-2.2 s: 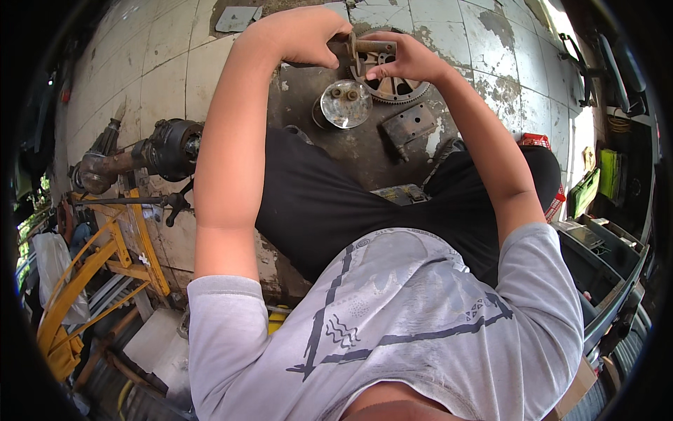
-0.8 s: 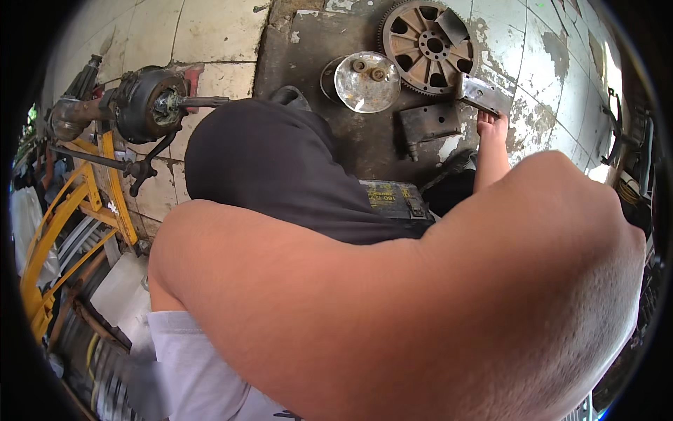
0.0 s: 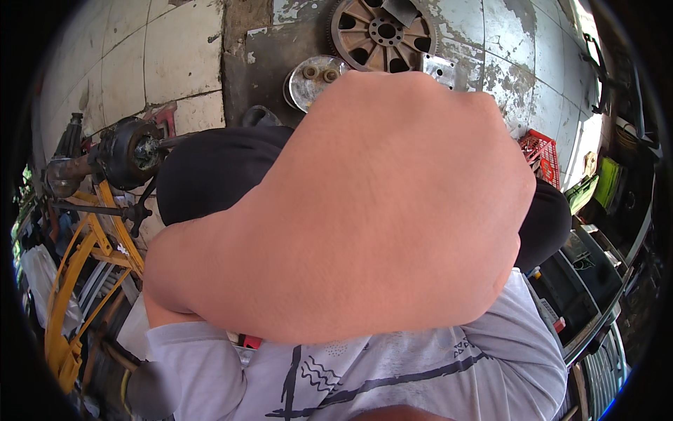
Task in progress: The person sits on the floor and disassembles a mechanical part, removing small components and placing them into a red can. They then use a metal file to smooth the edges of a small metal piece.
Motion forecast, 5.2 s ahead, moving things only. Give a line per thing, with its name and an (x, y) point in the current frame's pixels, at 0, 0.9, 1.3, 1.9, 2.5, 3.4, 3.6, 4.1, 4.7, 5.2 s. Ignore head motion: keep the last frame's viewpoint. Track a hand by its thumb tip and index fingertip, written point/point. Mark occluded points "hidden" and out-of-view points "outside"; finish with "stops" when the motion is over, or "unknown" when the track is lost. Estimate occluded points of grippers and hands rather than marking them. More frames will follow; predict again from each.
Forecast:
dark metal bracket with pin: hidden hidden (424, 96) (437, 98) (409, 60) (478, 73) (467, 63) (445, 60) (392, 84) (354, 84)
left hand: (464, 217)/(457, 199) (423, 124)/(427, 100) (364, 98)/(456, 61) (417, 100)/(458, 74) (388, 48)/(419, 36) (455, 47)/(465, 41) (432, 47)/(447, 41) (422, 34)/(438, 30) (392, 50)/(418, 30) (357, 51)/(370, 37)
right hand: (418, 121)/(422, 116) (426, 117)/(431, 103) (435, 63)/(426, 66) (446, 57)/(435, 66) (475, 47)/(453, 48) (509, 58)/(495, 54) (497, 54)/(480, 63) (482, 56)/(469, 43) (464, 68)/(462, 44) (442, 47)/(424, 59)

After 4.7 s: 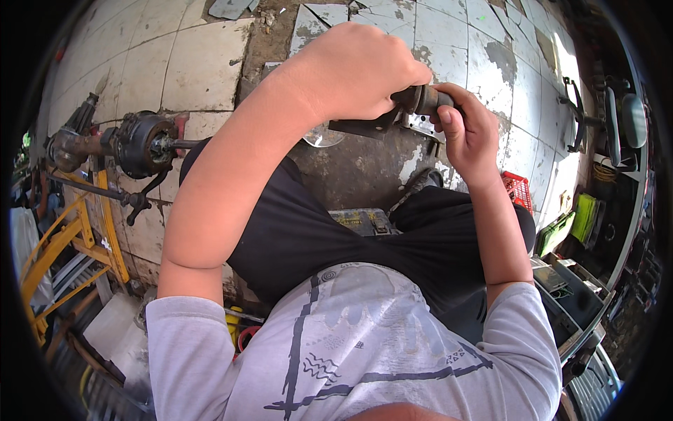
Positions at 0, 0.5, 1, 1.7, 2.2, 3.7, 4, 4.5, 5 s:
dark metal bracket with pin: (381, 118) (355, 118) (369, 114) (347, 121) (355, 117) (346, 123) (342, 128) (328, 129) (354, 118)
left hand: (383, 91)/(403, 77) (358, 91)/(369, 81) (360, 94)/(380, 88) (342, 94)/(356, 84) (346, 93)/(367, 85) (342, 95)/(355, 87) (339, 101)/(350, 91) (327, 106)/(339, 97) (337, 97)/(354, 91)
right hand: (432, 104)/(433, 88) (418, 90)/(406, 100) (397, 111)/(404, 108) (401, 103)/(397, 101) (395, 101)/(398, 110) (385, 121)/(398, 93) (389, 125)/(402, 93) (380, 102)/(375, 114) (385, 123)/(398, 94)

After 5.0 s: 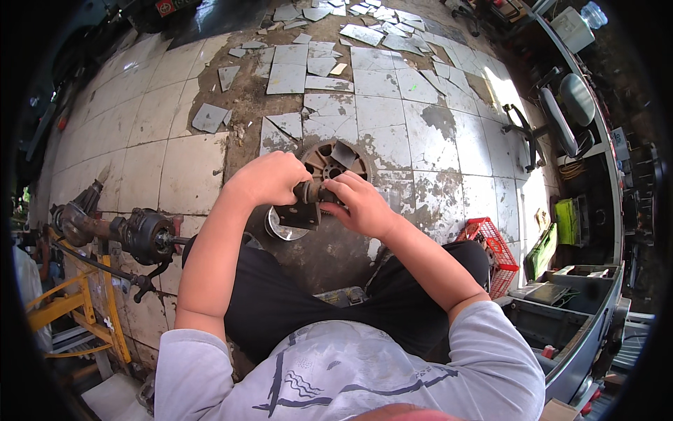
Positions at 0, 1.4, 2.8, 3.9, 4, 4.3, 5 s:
dark metal bracket with pin: (301, 210) (282, 225) (325, 247) (348, 207) (342, 194) (338, 187) (340, 196)
left hand: (288, 197)/(300, 190) (277, 204)/(284, 196) (318, 238)/(311, 232) (339, 201)/(336, 189) (335, 191)/(332, 185) (330, 182)/(326, 176) (331, 193)/(339, 180)
right hand: (323, 209)/(326, 186) (321, 213)/(320, 194) (331, 200)/(341, 212) (360, 185)/(368, 185) (357, 166)/(363, 176) (351, 152)/(357, 163) (350, 172)/(364, 180)

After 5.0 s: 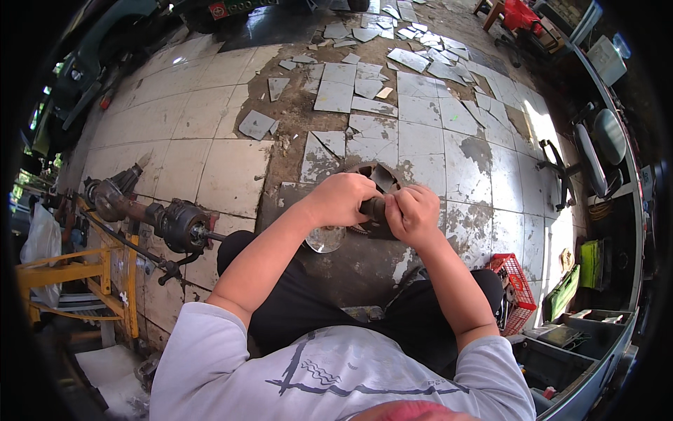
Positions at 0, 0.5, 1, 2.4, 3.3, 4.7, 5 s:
dark metal bracket with pin: (374, 219) (367, 238) (364, 216) (365, 227) (364, 237) (366, 217) (362, 213)
left hand: (367, 215)/(376, 204) (358, 224)/(356, 212) (354, 209)/(355, 200) (340, 217)/(349, 205) (348, 221)/(353, 209) (360, 199)/(361, 189) (355, 200)/(357, 191)
right hand: (386, 198)/(398, 207) (374, 200)/(382, 198) (377, 185)/(383, 197) (367, 226)/(373, 202) (364, 227)/(370, 213) (382, 184)/(379, 191) (377, 184)/(378, 194)

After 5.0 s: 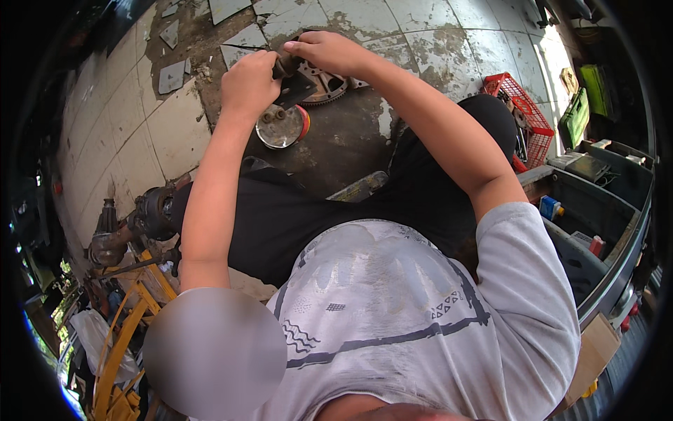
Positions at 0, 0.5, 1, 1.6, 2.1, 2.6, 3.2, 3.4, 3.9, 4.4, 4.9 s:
dark metal bracket with pin: (291, 84) (285, 94) (297, 96) (298, 92) (289, 104) (300, 141) (342, 128) (346, 138) (361, 130) (352, 137) (352, 137)
left hand: (276, 75)/(273, 65) (267, 78)/(266, 66) (268, 80)/(268, 65) (278, 79)/(281, 66) (286, 83)/(294, 66) (306, 122)/(311, 102) (278, 109)/(269, 89) (262, 93)/(251, 72) (246, 96)/(236, 73) (251, 99)/(243, 78) (256, 98)/(249, 87)
right hand: (287, 45)/(300, 55) (281, 63)/(293, 52) (281, 60)/(280, 55) (296, 54)/(294, 65) (329, 19)/(332, 23) (329, 133)/(341, 106) (357, 134)/(365, 116) (359, 133)/(368, 116) (384, 113)/(384, 103) (352, 101)/(355, 93) (324, 62)/(328, 51)

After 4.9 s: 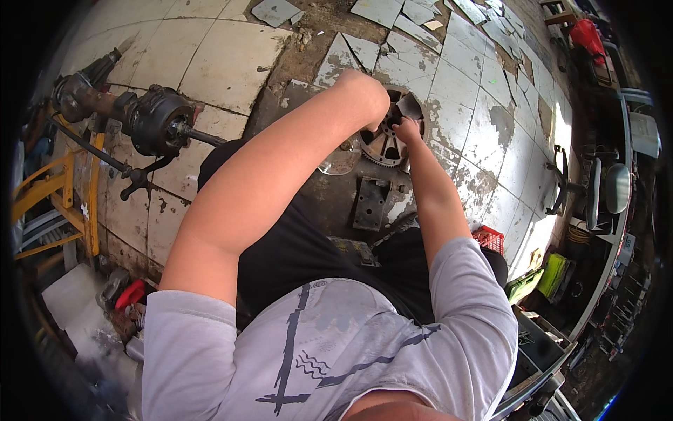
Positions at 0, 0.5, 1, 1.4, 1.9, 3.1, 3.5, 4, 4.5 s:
gray sandpaper piece: (410, 106) (416, 141) (419, 186) (402, 193) (403, 173) (484, 105) (455, 99) (428, 70) (433, 75)
small brown bushing: (336, 137) (336, 137) (336, 137) (336, 137) (339, 135) (464, 96) (440, 96) (416, 85) (415, 82)
left hand: (367, 126)/(364, 109) (376, 131)/(379, 115) (376, 138)/(381, 115) (352, 140)/(356, 116) (331, 148)/(331, 132) (467, 111)/(459, 82) (446, 96)/(446, 82) (412, 89)/(415, 77) (410, 87)/(412, 74)
right hand: (391, 123)/(399, 117) (411, 146)/(416, 140) (411, 187)/(415, 190) (390, 196)/(392, 197) (395, 170)/(397, 172) (474, 121)/(486, 108) (459, 123)/(463, 92) (435, 100)/(435, 75) (436, 105)/(436, 80)

